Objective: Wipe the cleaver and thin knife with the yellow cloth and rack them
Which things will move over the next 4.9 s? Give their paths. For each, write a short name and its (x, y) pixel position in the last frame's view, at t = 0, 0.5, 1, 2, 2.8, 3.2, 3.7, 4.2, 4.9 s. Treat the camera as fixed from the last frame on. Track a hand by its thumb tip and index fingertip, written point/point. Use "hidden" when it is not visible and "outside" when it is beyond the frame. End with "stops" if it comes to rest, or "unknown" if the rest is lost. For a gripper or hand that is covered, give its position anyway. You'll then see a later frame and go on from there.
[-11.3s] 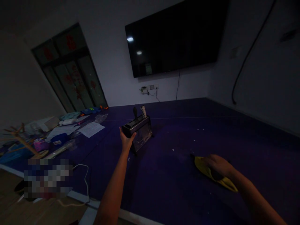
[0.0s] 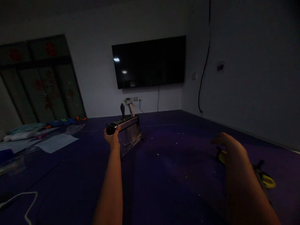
black knife rack: (127, 134) (123, 136) (121, 138) stops
yellow cloth: (255, 174) (255, 174) (208, 154) (162, 154) (177, 191) (177, 187) (176, 178) (187, 187) (184, 193)
steel cleaver: (132, 112) (129, 115) (129, 115) (129, 115) (129, 113) (128, 108) (158, 110) (175, 161) (166, 160)
left hand: (119, 126)/(109, 126) (116, 128)/(106, 129) (118, 124)/(98, 123) (156, 127)/(153, 126) (131, 114)/(127, 113) (130, 107)/(129, 107) (153, 114)/(158, 107) (180, 199)/(192, 199) (177, 178)/(174, 182)

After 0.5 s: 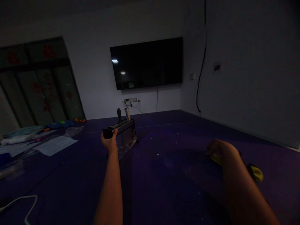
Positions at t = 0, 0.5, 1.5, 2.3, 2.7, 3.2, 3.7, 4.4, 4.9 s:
yellow cloth: (244, 167) (207, 153) (161, 154) (177, 191) (177, 187) (176, 178) (187, 187) (184, 192) (179, 171)
steel cleaver: (128, 116) (128, 116) (128, 116) (128, 115) (127, 109) (156, 111) (174, 161) (165, 161) (152, 155)
left hand: (115, 130)/(105, 130) (118, 126)/(97, 125) (154, 128)/(152, 127) (130, 115)/(126, 114) (129, 109)/(128, 108) (151, 115)/(156, 108) (180, 199)/(192, 198) (176, 178)/(174, 182) (165, 169)/(161, 174)

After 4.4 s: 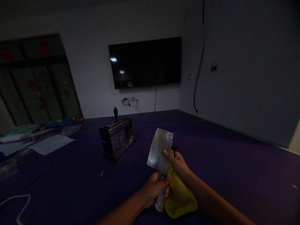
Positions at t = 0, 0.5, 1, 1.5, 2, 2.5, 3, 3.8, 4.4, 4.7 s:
yellow cloth: (178, 191) (174, 170) (173, 179) (172, 180) (171, 181) (172, 179) (174, 170) (172, 171) (173, 174) (176, 166)
steel cleaver: (160, 159) (148, 154) (150, 154) (149, 154) (148, 154) (151, 155) (155, 157) (154, 155) (157, 156) (159, 158)
left hand: (171, 177)/(169, 180) (160, 168)/(156, 173) (163, 173)/(156, 173) (164, 174)/(158, 177) (161, 174)/(156, 179) (164, 176)/(157, 173) (166, 184)/(160, 177) (165, 182)/(160, 178) (165, 186)/(162, 181) (167, 189)/(162, 179)
right hand: (164, 152)/(163, 154) (176, 151)/(171, 144) (173, 166)/(156, 154) (171, 169)/(154, 158) (168, 173)/(150, 165) (173, 168)/(153, 157) (178, 157)/(164, 143) (174, 167)/(156, 155) (174, 166)/(156, 155) (181, 155)/(167, 143)

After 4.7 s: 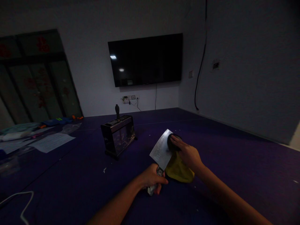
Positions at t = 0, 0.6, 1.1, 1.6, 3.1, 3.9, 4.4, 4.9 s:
yellow cloth: (178, 162) (175, 163) (176, 164) (181, 165) (184, 166) (179, 170) (187, 166) (181, 164)
left hand: (169, 185)/(164, 175) (169, 181)/(164, 175) (168, 181)/(163, 173) (170, 183)/(164, 174) (168, 186)/(164, 177) (169, 186)/(165, 180) stops
right hand: (183, 152)/(169, 140) (177, 162)/(160, 150) (176, 154)/(164, 142) (180, 151)/(169, 140) (177, 150)/(169, 140) (168, 159)/(156, 154) (184, 146)/(174, 138) (168, 161)/(155, 156)

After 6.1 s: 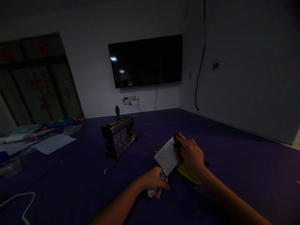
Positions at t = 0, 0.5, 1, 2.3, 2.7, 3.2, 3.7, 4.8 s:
yellow cloth: (188, 167) (184, 164) (182, 167) (187, 167) (185, 167) stops
steel cleaver: (167, 159) (166, 156) (166, 154) (161, 155) (165, 159) (160, 155) (163, 156) (157, 154)
left hand: (171, 192)/(167, 185) (170, 188)/(165, 184) (170, 187)/(168, 181) (170, 182)/(164, 177) (171, 189)/(166, 183) (169, 181)/(164, 175) (171, 185)/(166, 178) (168, 176)/(161, 174)
right hand: (185, 146)/(176, 137) (171, 158)/(158, 151) (163, 165)/(153, 161) (184, 149)/(174, 140) (180, 149)/(170, 142) (180, 151)/(169, 143) (176, 153)/(165, 145) (176, 154)/(164, 148)

